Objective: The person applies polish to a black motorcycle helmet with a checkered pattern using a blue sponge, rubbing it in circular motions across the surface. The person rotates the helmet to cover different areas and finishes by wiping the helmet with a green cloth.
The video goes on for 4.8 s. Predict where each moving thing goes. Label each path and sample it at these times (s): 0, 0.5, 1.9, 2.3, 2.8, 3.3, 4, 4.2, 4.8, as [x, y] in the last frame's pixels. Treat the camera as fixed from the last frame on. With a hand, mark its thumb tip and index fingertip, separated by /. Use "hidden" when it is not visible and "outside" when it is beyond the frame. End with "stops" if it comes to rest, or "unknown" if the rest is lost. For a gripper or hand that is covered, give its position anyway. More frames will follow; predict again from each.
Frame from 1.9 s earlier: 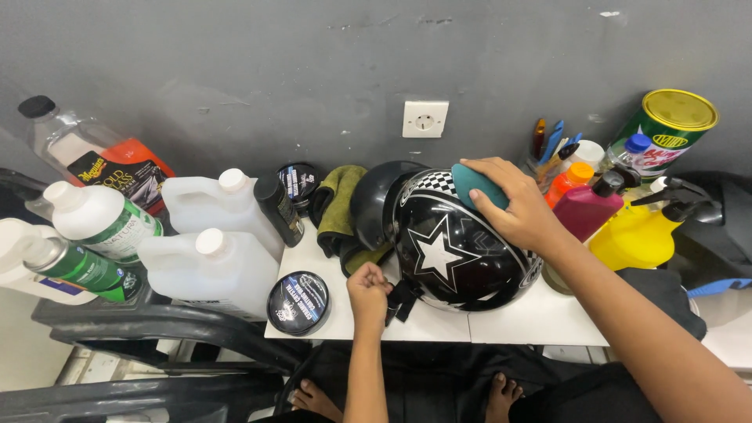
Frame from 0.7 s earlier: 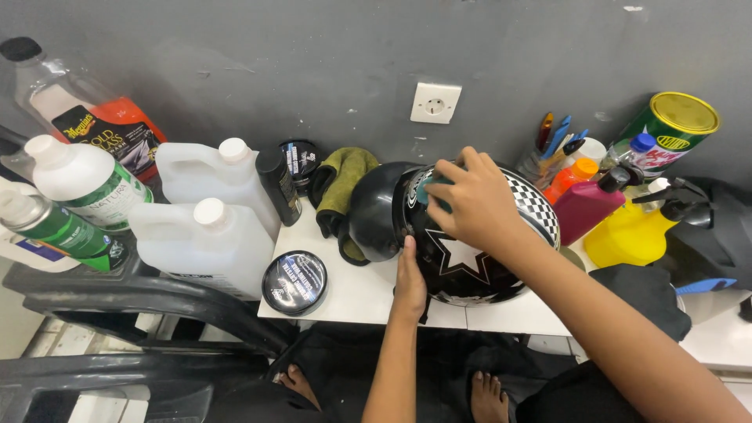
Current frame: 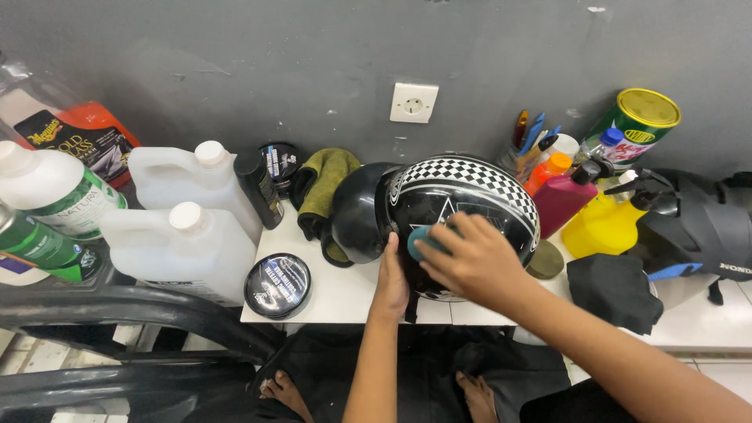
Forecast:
black helmet with star and checkered stripe: [452, 228] [455, 226] [443, 220] [442, 216] [440, 213] [441, 212] [439, 205] [442, 205] [435, 204]
round teal-blue sponge: [428, 243] [453, 219] [502, 204] [494, 205] [510, 194] [523, 186] [491, 228] [539, 188] [531, 213]
left hand: [395, 220]/[404, 216] [397, 225]/[407, 213] [385, 224]/[415, 217] [386, 222]/[413, 219] [380, 218]/[406, 218] [379, 211]/[407, 218] [368, 197]/[398, 213] stops
right hand: [420, 260]/[422, 250] [443, 230]/[443, 216] [489, 207]/[494, 199] [481, 209]/[487, 202] [498, 194]/[504, 189] [512, 182]/[517, 177] [482, 237]/[483, 232] [532, 182]/[536, 180] [530, 206]/[536, 208]

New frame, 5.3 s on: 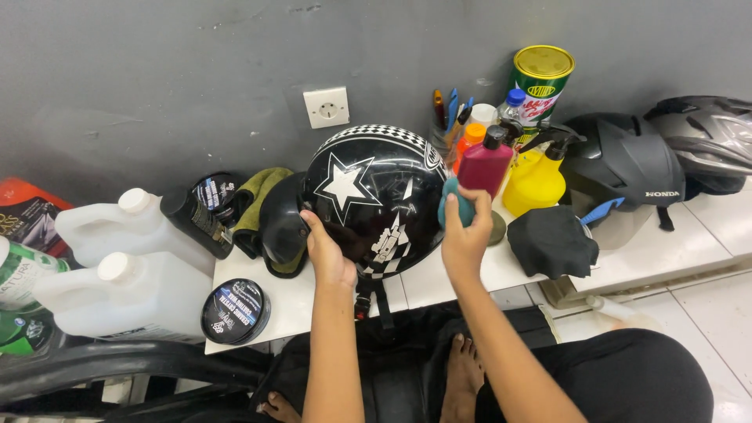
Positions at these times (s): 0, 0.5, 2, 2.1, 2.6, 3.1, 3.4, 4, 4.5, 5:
round teal-blue sponge: [455, 204] [439, 229] [389, 183] [368, 222] [343, 215] [344, 235] [350, 213] [353, 253] [342, 186] hidden
left hand: [298, 208]/[329, 221] [305, 207]/[333, 218] [303, 205]/[335, 198] [302, 204]/[334, 197] [304, 209]/[333, 197] [311, 216]/[339, 203] [304, 210]/[332, 196] [307, 210]/[333, 196] [310, 213]/[334, 199] [313, 219]/[338, 206]
right hand: [453, 196]/[456, 196] [436, 224]/[435, 227] [383, 183]/[381, 178] [368, 231]/[363, 229] [344, 229]/[337, 224] [345, 250]/[347, 251] [351, 224]/[346, 219] [354, 260]/[360, 263] [337, 196]/[338, 194] [323, 198]/[329, 198]

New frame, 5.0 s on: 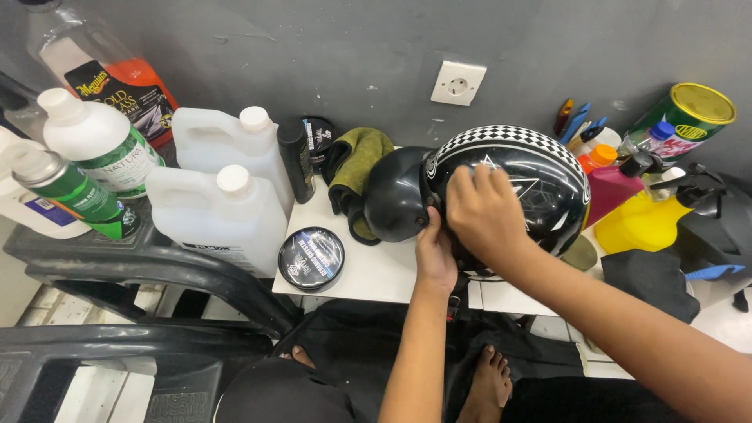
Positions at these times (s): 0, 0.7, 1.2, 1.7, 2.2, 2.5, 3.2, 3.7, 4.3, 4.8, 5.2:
black helmet with star and checkered stripe: [493, 202] [489, 208] [489, 211] [489, 212] [482, 211] stops
round teal-blue sponge: hidden hidden hidden [473, 198] [548, 187] [519, 231] [528, 244] [537, 217] [525, 191] hidden hidden
left hand: [428, 202]/[450, 196] [423, 205]/[439, 197] [427, 202]/[442, 205] [425, 208]/[441, 206] [420, 208]/[435, 207] [414, 211]/[428, 204] [411, 208]/[426, 208] [413, 206]/[431, 202] [411, 205]/[432, 198] [413, 205]/[436, 197] [420, 209]/[444, 203]
right hand: [461, 185]/[463, 187] [440, 192]/[444, 193] [441, 188]/[446, 186] [472, 207]/[478, 204] [535, 180]/[536, 178] [509, 241]/[517, 241] [521, 245]/[521, 243] [528, 222]/[531, 220] [507, 184]/[511, 183] [444, 215]/[448, 214] [428, 204]/[428, 202]

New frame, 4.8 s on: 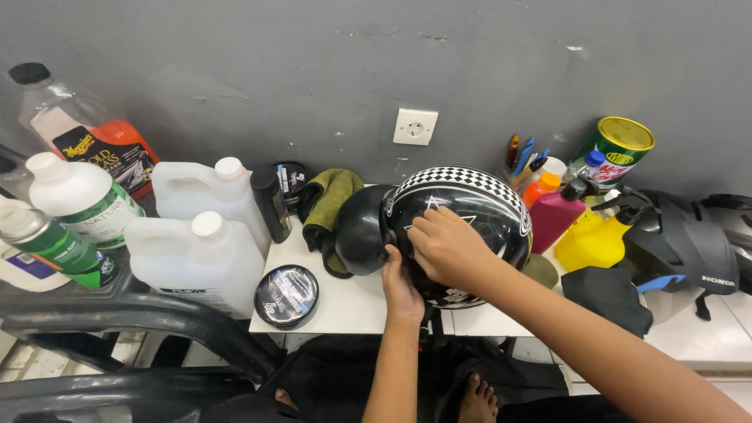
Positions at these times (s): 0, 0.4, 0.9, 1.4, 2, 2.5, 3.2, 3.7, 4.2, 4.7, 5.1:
round teal-blue sponge: hidden hidden hidden hidden hidden hidden [433, 265] [442, 268] [501, 251] [529, 229] [531, 236]
left hand: [386, 238]/[408, 229] [392, 241]/[415, 234] [405, 242]/[416, 252] [396, 236]/[414, 246] [390, 236]/[415, 242] [396, 238]/[416, 245] [391, 236]/[404, 230] [392, 235]/[399, 225] [391, 234]/[402, 226] [390, 239]/[400, 228] [390, 240]/[401, 230]
right hand: [415, 245]/[418, 244] [399, 235]/[399, 234] [398, 251]/[404, 246] [402, 238]/[403, 238] [418, 243]/[420, 246] [421, 256]/[424, 265] [429, 278]/[428, 277] [436, 280]/[435, 274] [494, 237]/[495, 240] [523, 219]/[526, 219] [527, 227]/[527, 225]

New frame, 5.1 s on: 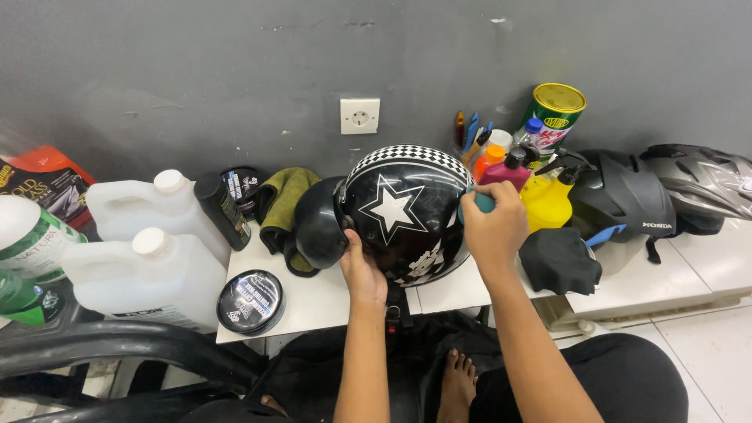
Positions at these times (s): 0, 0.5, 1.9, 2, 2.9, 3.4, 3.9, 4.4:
black helmet with star and checkered stripe: [399, 215] [400, 217] [403, 214] [402, 214] [400, 214] [397, 212] [388, 211] [385, 210]
round teal-blue sponge: [477, 204] [480, 222] [474, 244] [475, 258] [470, 262] [466, 257] [461, 262] [426, 228]
right hand: [472, 196]/[472, 194] [477, 213]/[477, 210] [478, 227]/[477, 228] [480, 247]/[479, 246] [478, 251]/[476, 252] [474, 244]/[471, 245] [465, 250]/[465, 250] [429, 213]/[431, 218]

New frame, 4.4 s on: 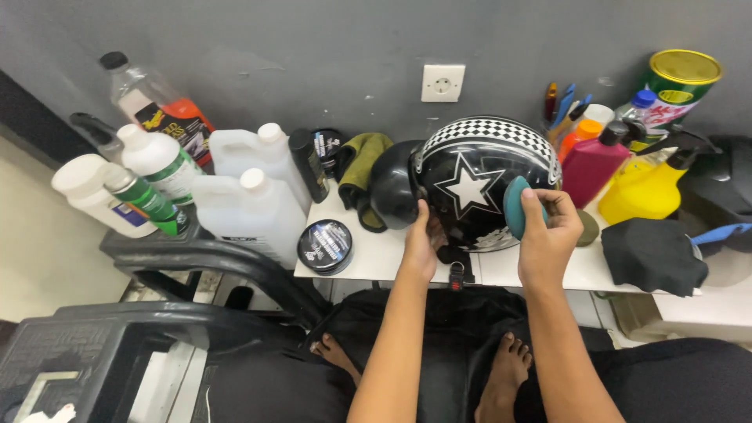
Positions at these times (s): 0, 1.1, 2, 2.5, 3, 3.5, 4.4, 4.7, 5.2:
black helmet with star and checkered stripe: [477, 184] [459, 209] stops
round teal-blue sponge: [522, 207] [293, 275] [263, 282] [300, 268] [305, 273] [310, 278] hidden hidden hidden
round black wax tin lid: [324, 244] [307, 259] [314, 230] [322, 231] [314, 238] [311, 242] [307, 275] [305, 273] [299, 265]
left hand: [424, 192]/[441, 204] [270, 272]/[274, 256] [242, 286]/[242, 267] [286, 262]/[284, 257] [286, 261]/[286, 258] [294, 270]/[293, 264] [284, 275]/[279, 271] [282, 273]/[275, 270] [274, 258]/[274, 257]
right hand: [528, 190]/[529, 197] [321, 240]/[323, 231] [333, 209]/[337, 212] [341, 209]/[342, 213] [335, 217]/[334, 220] [332, 221]/[331, 224] [328, 254]/[329, 249] [326, 252]/[327, 250] [317, 244]/[322, 229]

